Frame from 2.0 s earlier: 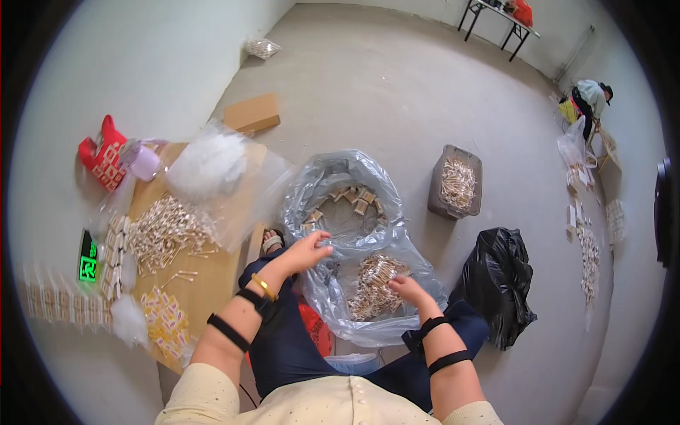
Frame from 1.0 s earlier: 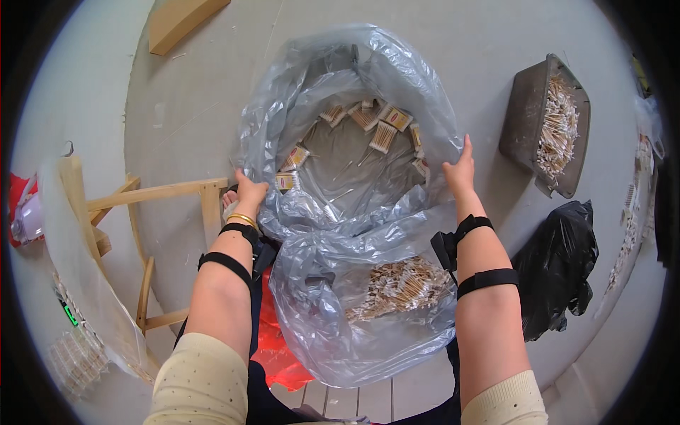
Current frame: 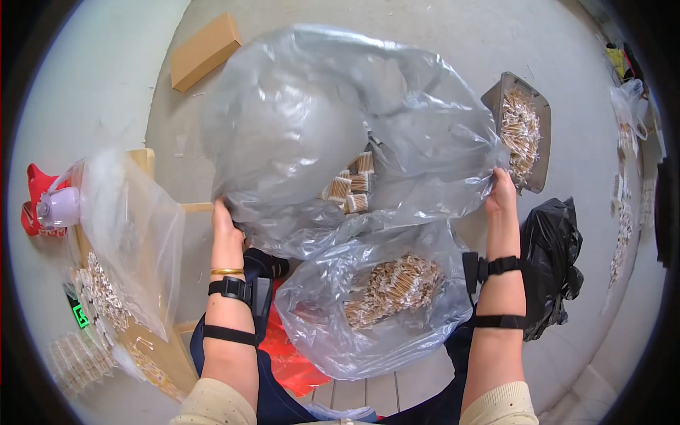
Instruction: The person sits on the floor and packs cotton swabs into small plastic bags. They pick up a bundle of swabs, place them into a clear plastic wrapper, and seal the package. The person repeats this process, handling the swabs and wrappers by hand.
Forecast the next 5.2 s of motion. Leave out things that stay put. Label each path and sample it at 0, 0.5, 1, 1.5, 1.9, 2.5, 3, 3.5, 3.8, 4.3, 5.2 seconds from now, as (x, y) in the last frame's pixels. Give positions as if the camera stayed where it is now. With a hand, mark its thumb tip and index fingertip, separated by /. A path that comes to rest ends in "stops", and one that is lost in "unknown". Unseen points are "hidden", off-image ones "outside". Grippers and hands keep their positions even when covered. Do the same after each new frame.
large gray plastic bag: (351, 138) (343, 159) stops
clear packet of cotton swabs: hidden (337, 190) (338, 191) (339, 177) (336, 254) outside (150, 364) (167, 372) (160, 401) outside (165, 407)
clear packet of cotton swabs: hidden (346, 177) (346, 177) (332, 167) (324, 219) outside (163, 356) stops
clear packet of cotton swabs: hidden hidden (321, 194) (319, 191) (300, 246) (160, 392) (168, 379) (164, 386) stops
left hand: (224, 192)/(234, 191) (321, 186)/(314, 169) (312, 192)/(308, 189) (315, 178)/(323, 188) (280, 204)/(329, 205) (147, 380)/(160, 379) (181, 371)/(163, 370) (186, 354)/(163, 344) (164, 374)/(166, 365) (154, 411)/(166, 405) (198, 388)/(210, 379)
right hand: (494, 164)/(491, 158) (354, 228)/(356, 222) (343, 195)/(356, 177) (330, 183)/(331, 177) (314, 261)/(327, 213) outside/(151, 408) (172, 349)/(159, 330) (201, 355)/(201, 342) (173, 365)/(180, 363) (152, 412)/(166, 412) (177, 371)/(180, 373)

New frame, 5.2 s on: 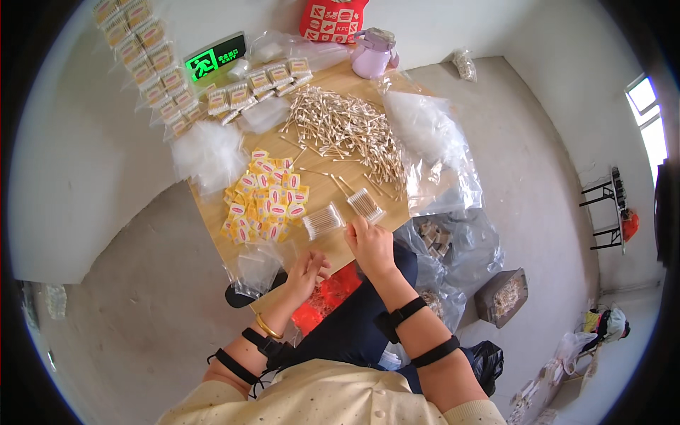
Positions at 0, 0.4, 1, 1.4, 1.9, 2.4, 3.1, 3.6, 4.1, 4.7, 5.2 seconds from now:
clear packet of cotton swabs: (353, 236) (363, 239) (462, 355) (475, 389) (470, 319) (272, 137) (218, 97) stops
clear packet of cotton swabs: (365, 206) (365, 206) (365, 206) (365, 206) (365, 206) (365, 206) (365, 206) (367, 208) (372, 198) (403, 252) (437, 272)
left hand: (320, 254)/(324, 258) (355, 237)/(363, 235) (432, 335)/(455, 320) (440, 349)/(461, 336) (417, 298)/(436, 257) (274, 143)/(273, 138) (232, 96)/(228, 105) (359, 217)/(364, 193) (363, 206)/(380, 184) (404, 227)/(414, 203) (416, 262)/(424, 230)
right hand: (347, 227)/(356, 232) (390, 217)/(381, 226) (416, 315)/(415, 302) (436, 337)/(433, 328) (440, 295)/(432, 292) (419, 258)/(410, 260) (416, 261)/(409, 264) (404, 265)/(395, 267) (421, 282)/(410, 283) (413, 290)/(410, 275) (430, 303)/(454, 282)

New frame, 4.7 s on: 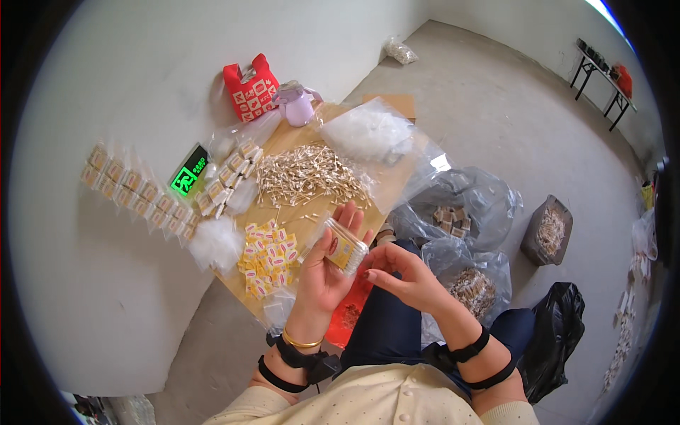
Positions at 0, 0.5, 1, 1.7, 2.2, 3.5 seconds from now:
clear packet of cotton swabs: (340, 248) (352, 251) (376, 307) (408, 339) (435, 345) (434, 338)
left hand: (328, 229)/(339, 206) (332, 249)/(341, 223) (356, 304)/(360, 288) (391, 334)/(390, 319) (408, 343)/(416, 328) (419, 336)/(425, 322)
right hand: (368, 274)/(365, 263) (363, 277)/(373, 251) (380, 313)/(382, 283) (409, 336)/(411, 317) (429, 341)/(434, 327) (438, 329)/(433, 314)

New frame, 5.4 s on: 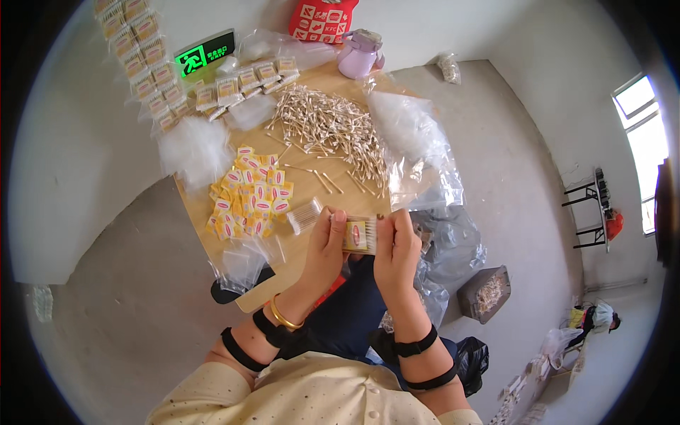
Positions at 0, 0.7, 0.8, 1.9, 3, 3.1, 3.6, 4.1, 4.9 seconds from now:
clear packet of cotton swabs: (359, 235) (364, 220) (363, 218) (381, 236) (467, 355) (473, 362) (474, 378) (475, 381) (470, 365)
left hand: (340, 212)/(347, 227) (315, 218)/(327, 228) (314, 222)/(325, 232) (382, 233)/(387, 232) (463, 353)/(490, 338) (457, 348)/(489, 339) (446, 359)/(484, 348) (447, 369)/(478, 359) (442, 343)/(471, 332)
right hand: (384, 214)/(386, 229) (379, 206)/(384, 216) (377, 204)/(382, 214) (411, 228)/(404, 237) (465, 361)/(495, 325) (467, 377)/(506, 346) (469, 389)/(493, 375) (467, 394)/(495, 377) (466, 381)/(489, 364)

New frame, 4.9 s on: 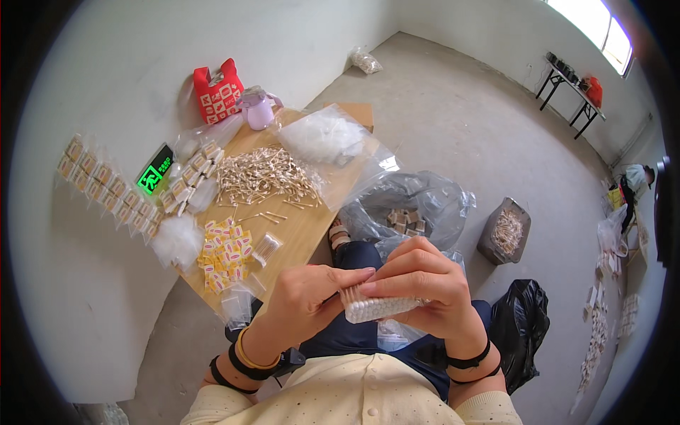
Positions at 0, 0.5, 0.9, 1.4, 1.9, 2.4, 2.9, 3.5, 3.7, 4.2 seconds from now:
clear packet of cotton swabs: (379, 304) (375, 302) (372, 297) (377, 298) (374, 304) (377, 313) (390, 318) (382, 310) (378, 310) (381, 305)
left hand: (351, 293)/(367, 270) (353, 299)/(363, 275) (365, 332)/(360, 326) (363, 340)/(373, 336) (367, 345)/(367, 345) (364, 344)/(373, 348) (362, 322)/(371, 306) (364, 321)/(369, 305) (364, 321)/(365, 303) (371, 319)/(371, 300)
right hand: (375, 322)/(365, 291) (372, 318)/(365, 293) (388, 325)/(389, 320) (395, 328)/(396, 330) (390, 338)/(389, 342) (391, 346)/(388, 347) (380, 325)/(386, 301) (382, 320)/(384, 296) (384, 321)/(385, 298) (389, 317)/(391, 296)

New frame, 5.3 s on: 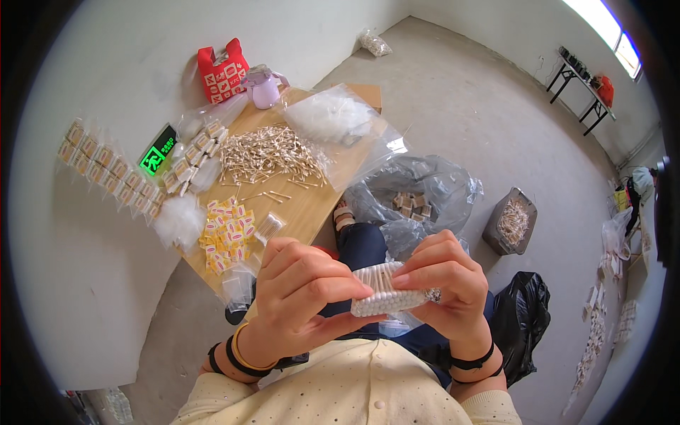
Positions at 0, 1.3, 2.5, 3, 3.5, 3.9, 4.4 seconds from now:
clear packet of cotton swabs: (385, 291) (337, 253) (329, 237) (322, 229) (355, 242) (338, 239) (295, 237)
left hand: (378, 311)/(362, 290) (317, 239)/(335, 235) (306, 222)/(325, 221) (320, 220)/(318, 215) (351, 259)/(340, 222) (333, 250)/(323, 217) (298, 245)/(293, 236)
right hand: (396, 301)/(398, 280) (371, 234)/(380, 231) (367, 213)/(372, 216) (360, 212)/(366, 210) (363, 221)/(360, 213) (362, 214)/(360, 205) (300, 216)/(292, 211)

